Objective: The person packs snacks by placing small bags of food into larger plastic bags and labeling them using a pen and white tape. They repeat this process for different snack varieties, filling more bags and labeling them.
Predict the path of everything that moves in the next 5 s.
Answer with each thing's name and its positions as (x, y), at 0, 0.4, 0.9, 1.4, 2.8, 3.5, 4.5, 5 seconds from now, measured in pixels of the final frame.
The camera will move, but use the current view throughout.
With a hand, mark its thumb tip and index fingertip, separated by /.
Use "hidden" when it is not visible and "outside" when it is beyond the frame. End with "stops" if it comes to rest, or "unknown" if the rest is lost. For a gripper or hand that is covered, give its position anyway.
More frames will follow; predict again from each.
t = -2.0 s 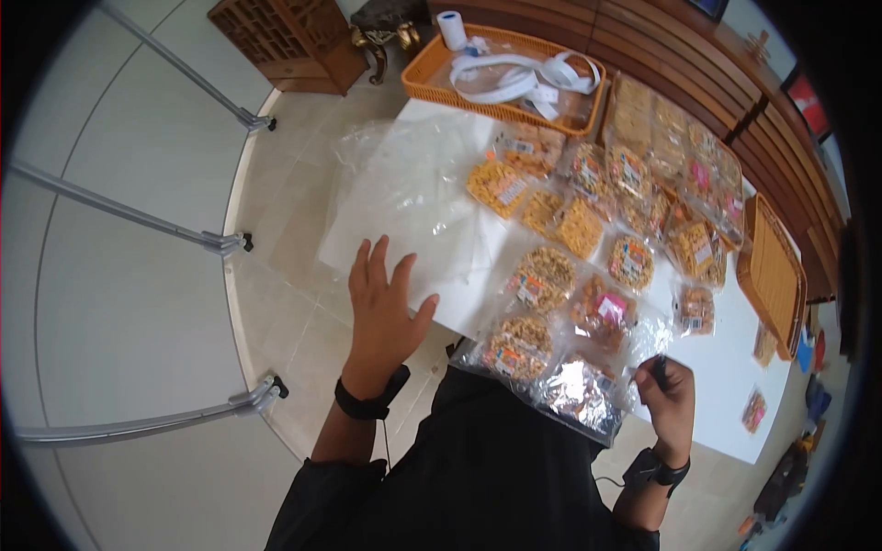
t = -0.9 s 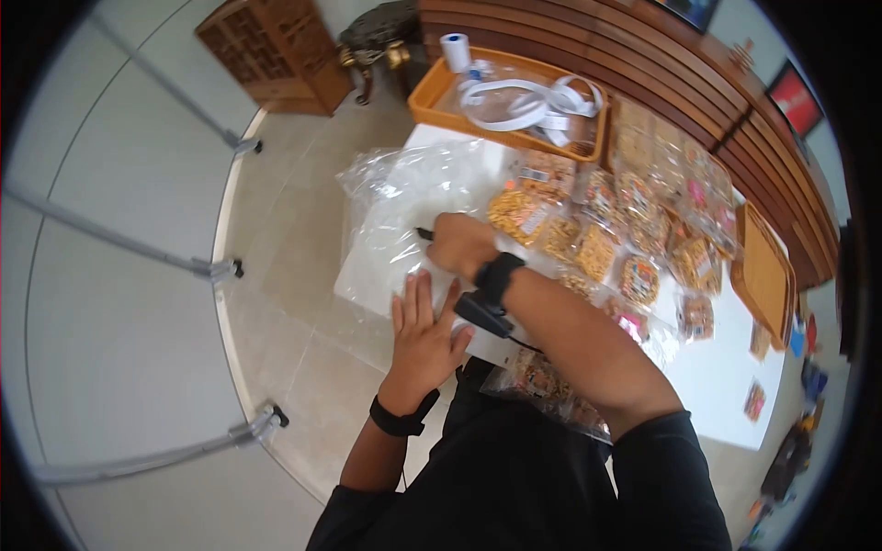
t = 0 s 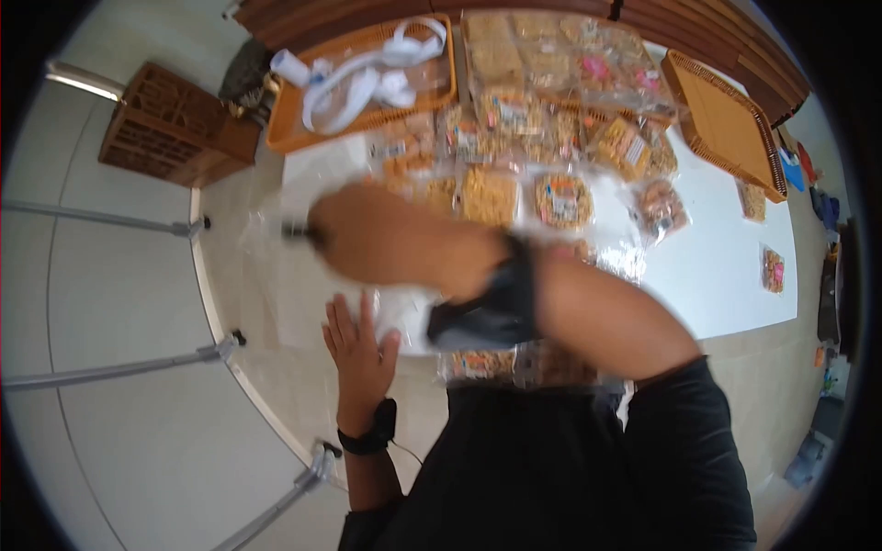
black pen: (303, 231) (700, 303) (712, 297) (668, 291) (655, 306) (790, 248) (618, 39) (626, 35)
large clear bag filled with assorted snack packs: (531, 337) (531, 337) (531, 337) (526, 308) (564, 344) (632, 305) (531, 23) (532, 32)
left hand: (392, 336)/(361, 297) (388, 337)/(351, 299) (491, 373)/(479, 331) (455, 379)/(425, 353) (481, 382)/(491, 355) (489, 337)/(517, 321) outside (481, 1)/(457, 19)
right hand: (339, 241)/(342, 236) (743, 264)/(699, 285) (707, 287)/(689, 270) (651, 293)/(658, 262) (627, 329)/(623, 300) (762, 233)/(731, 177) (592, 37)/(591, 33) (615, 41)/(611, 42)

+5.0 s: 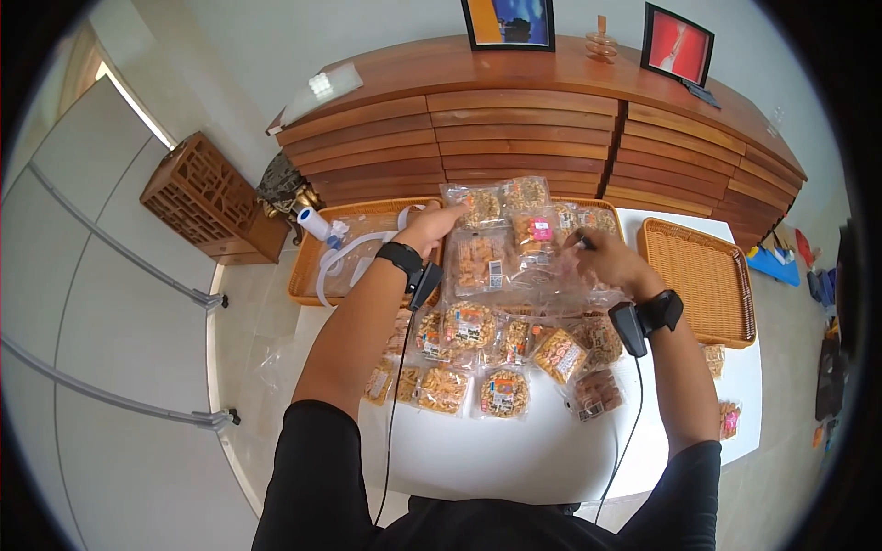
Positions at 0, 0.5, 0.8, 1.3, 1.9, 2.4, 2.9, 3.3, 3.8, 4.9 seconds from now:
black pen: (586, 241) (548, 213) (548, 212) (547, 214) (546, 216) (546, 219) (549, 222) (605, 244) (587, 486) (553, 472)
left hand: (467, 203)/(450, 210) (484, 214)/(455, 217) (475, 286)/(456, 241) (471, 294)/(470, 269) (464, 291)/(459, 288) (459, 293)/(461, 289) (458, 297)/(451, 292) (453, 329)/(443, 295) (416, 541)/(406, 517) (368, 460)/(337, 432)
right hand: (572, 251)/(571, 249) (532, 212)/(540, 214) (531, 215)/(540, 211) (531, 218)/(536, 224) (533, 219)/(536, 221) (528, 223)/(536, 225) (534, 225)/(542, 228) (587, 256)/(590, 260) (569, 487)/(544, 480) (547, 480)/(550, 478)

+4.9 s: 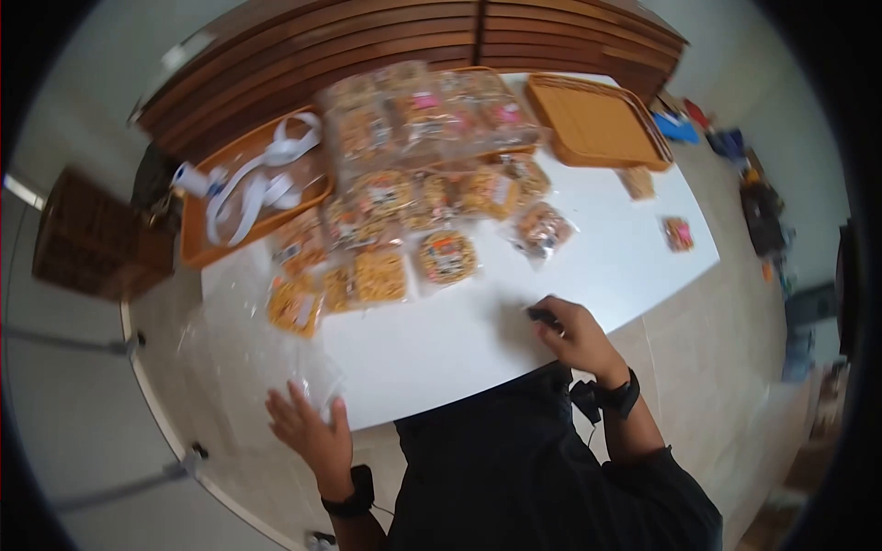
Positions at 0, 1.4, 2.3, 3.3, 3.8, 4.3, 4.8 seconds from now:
black pen: (543, 317) (300, 170) (318, 185) (318, 185) (318, 185) hidden hidden
clear plastic bag with white print: (262, 337) (262, 337) (268, 376) (426, 374) (428, 370) (431, 364) (399, 372)
left hand: (336, 403)/(288, 384) (339, 401)/(287, 386) (298, 435)/(298, 439) (492, 368)/(490, 349) (490, 365)/(482, 342) (480, 363)/(475, 341) (457, 371)/(442, 357)
right hand: (543, 325)/(543, 324) (317, 180)/(308, 180) (391, 447)/(371, 412) (492, 366)/(478, 340) (492, 344)/(489, 327) (553, 334)/(556, 326) (636, 533)/outside

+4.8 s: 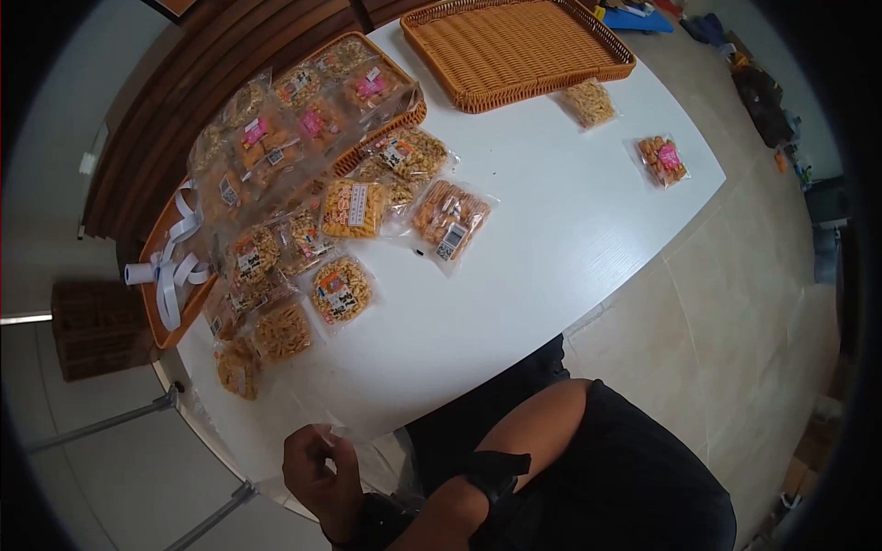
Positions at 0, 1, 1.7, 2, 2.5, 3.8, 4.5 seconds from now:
clear plastic bag with white print: (324, 420) (312, 420) (297, 432) (311, 433) (317, 435) (324, 451) (327, 446)
round seed cracker pack: (413, 152) (413, 152) (413, 152) (413, 152) (407, 148) (580, 167) (580, 167)
round seed cracker pack: hidden hidden hidden hidden hidden (380, 176) (436, 135)
left hand: (340, 439)/(321, 429) (333, 443)/(312, 431) (332, 451)/(308, 438) (352, 451)/(328, 437) (359, 453)/(334, 437) (367, 462)/(346, 451) (373, 458)/(354, 446)
right hand: outside outside (386, 538)/(359, 545) (470, 207)/(468, 169) (415, 182)/(429, 129) (396, 218)/(376, 150) (459, 151)/(432, 97)

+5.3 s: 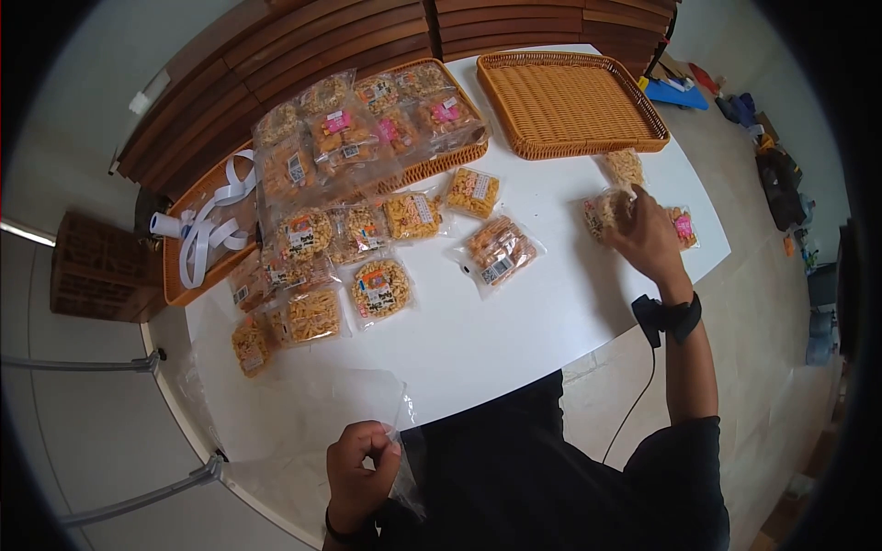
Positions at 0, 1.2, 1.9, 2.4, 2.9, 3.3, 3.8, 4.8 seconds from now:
clear plastic bag with white print: (351, 427) (350, 424) (336, 455) (351, 490) (412, 450) (360, 461) (362, 416) (385, 419)
yellow snack pack with white label: (473, 191) (425, 214) (469, 211) (529, 318) (504, 411) (526, 447) (440, 425) (362, 381)
yellow snack pack: (412, 216) (404, 218) (450, 211) (499, 314) (501, 406) (530, 441) (447, 418) (367, 373)
left hand: (394, 443)/(383, 430) (401, 454)/(393, 437) (384, 482)/(372, 469) (386, 455)/(369, 433) (443, 413)/(429, 389) (466, 476)/(457, 453) (533, 485)/(541, 445) (345, 449)/(351, 460)
right hand: (615, 234)/(637, 186) (446, 236)/(425, 189) (476, 241)/(449, 184) (509, 402)/(468, 296) (530, 448)/(467, 391) (532, 470)/(478, 439) (439, 449)/(417, 401) (373, 407)/(338, 349)

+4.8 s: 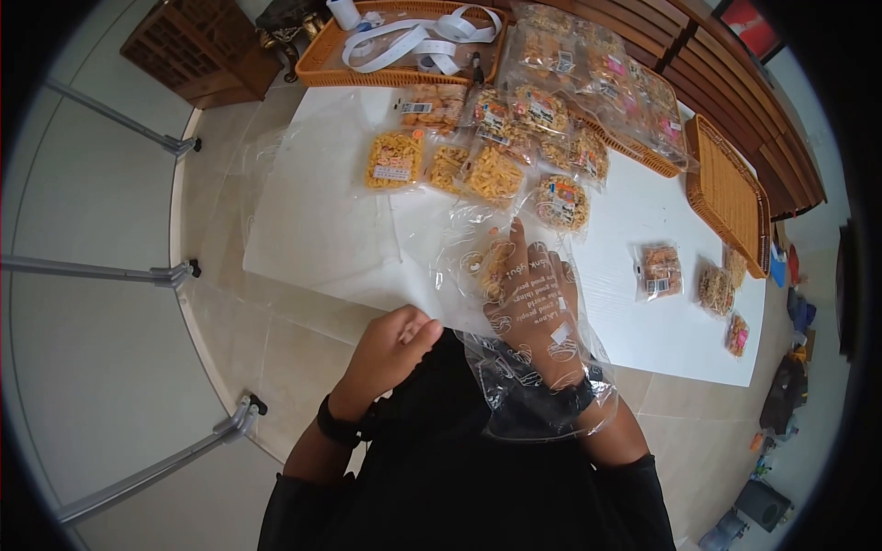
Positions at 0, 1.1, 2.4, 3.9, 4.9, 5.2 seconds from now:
clear plastic bag with white print: (513, 317) (571, 316) (538, 322) (559, 333) (546, 324) (553, 326)
yellow snack pack with white label: (496, 269) (566, 282) (526, 256) stops
yellow snack pack: (489, 266) (560, 261) hidden hidden hidden hidden
left hand: (439, 325)/(427, 341) (501, 298)/(492, 318) (433, 343)/(425, 363) (446, 308)/(438, 332) (445, 319)/(448, 334) (446, 314)/(445, 335)
right hand: (498, 299)/(523, 223) (554, 302)/(598, 252) (535, 354)/(523, 328) (600, 353)/(607, 321) (708, 305)/(726, 254) (704, 322)/(723, 279)

